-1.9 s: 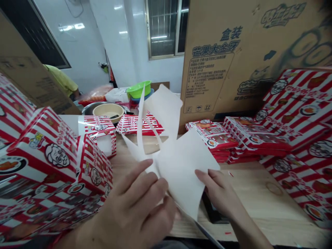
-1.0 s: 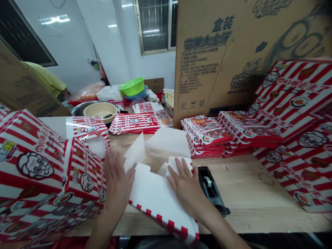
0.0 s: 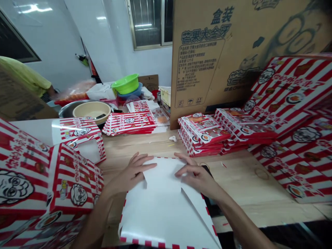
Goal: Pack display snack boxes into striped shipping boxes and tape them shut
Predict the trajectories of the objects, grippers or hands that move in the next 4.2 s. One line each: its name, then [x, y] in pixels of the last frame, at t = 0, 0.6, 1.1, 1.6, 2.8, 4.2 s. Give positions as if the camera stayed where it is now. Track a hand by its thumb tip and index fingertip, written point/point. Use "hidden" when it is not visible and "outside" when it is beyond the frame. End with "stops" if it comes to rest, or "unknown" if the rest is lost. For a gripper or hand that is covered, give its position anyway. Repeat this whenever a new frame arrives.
striped shipping box with white lid: [166, 204] [168, 212] [167, 222] [171, 223] [169, 222] [162, 174]
left hand: [145, 171]/[157, 166] [151, 195]/[156, 196] [136, 180]/[129, 163] [142, 210]/[147, 183] [136, 204]/[125, 186] [126, 172]/[135, 164]
right hand: [178, 178]/[175, 175] [176, 196]/[165, 165] [168, 208]/[153, 172] [177, 211]/[158, 176] [172, 186]/[164, 157] [189, 190]/[192, 160]

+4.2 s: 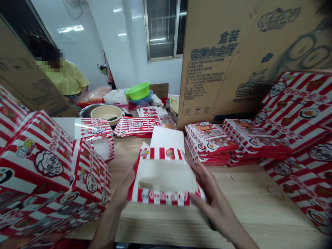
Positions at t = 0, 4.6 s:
stack of striped snack boxes: [210, 140] [166, 185]
left hand: [133, 167]/[141, 162] [147, 153]/[150, 157]
right hand: [190, 191]/[194, 163] [173, 198]/[157, 167]

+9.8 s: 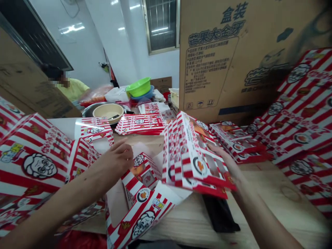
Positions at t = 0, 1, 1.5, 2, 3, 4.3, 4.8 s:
striped shipping box with white lid: [145, 201] [120, 221] [120, 222] [127, 218] [119, 206] [120, 207] [129, 185]
stack of striped snack boxes: [195, 156] [168, 185] [173, 193] [168, 186] [159, 174] [157, 175] [144, 148]
left hand: [132, 164]/[129, 172] [130, 154]/[137, 151] [130, 163]/[139, 154] [132, 163]/[137, 155] [164, 223]/[158, 212] [167, 214]/[170, 224] [167, 188]/[177, 184]
right hand: [201, 145]/[191, 145] [168, 168]/[164, 174] [172, 177]/[170, 179] unknown

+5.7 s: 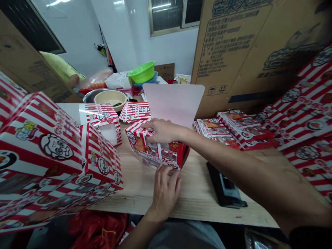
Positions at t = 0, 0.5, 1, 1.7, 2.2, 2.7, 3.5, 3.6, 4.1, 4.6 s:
striped shipping box with white lid: [162, 138] [161, 136] [160, 136] [162, 137] [166, 139] [169, 140] [171, 137] stops
stack of striped snack boxes: [156, 144] [156, 142] [156, 142] [156, 140] [160, 143] [166, 147] [171, 151] [170, 150] [170, 151] [171, 155]
left hand: [177, 177]/[178, 170] [179, 170]/[177, 172] [177, 170]/[180, 171] [177, 170]/[182, 175] [168, 172]/[172, 168] unknown
right hand: [148, 141]/[140, 128] [149, 140]/[142, 130] [186, 167]/[164, 130] [179, 162]/[178, 134] [185, 158]/[181, 144] [178, 155]/[169, 142] [187, 165]/[176, 143] [193, 160]/[180, 143] [189, 168]/[183, 144] [185, 159]/[184, 139]

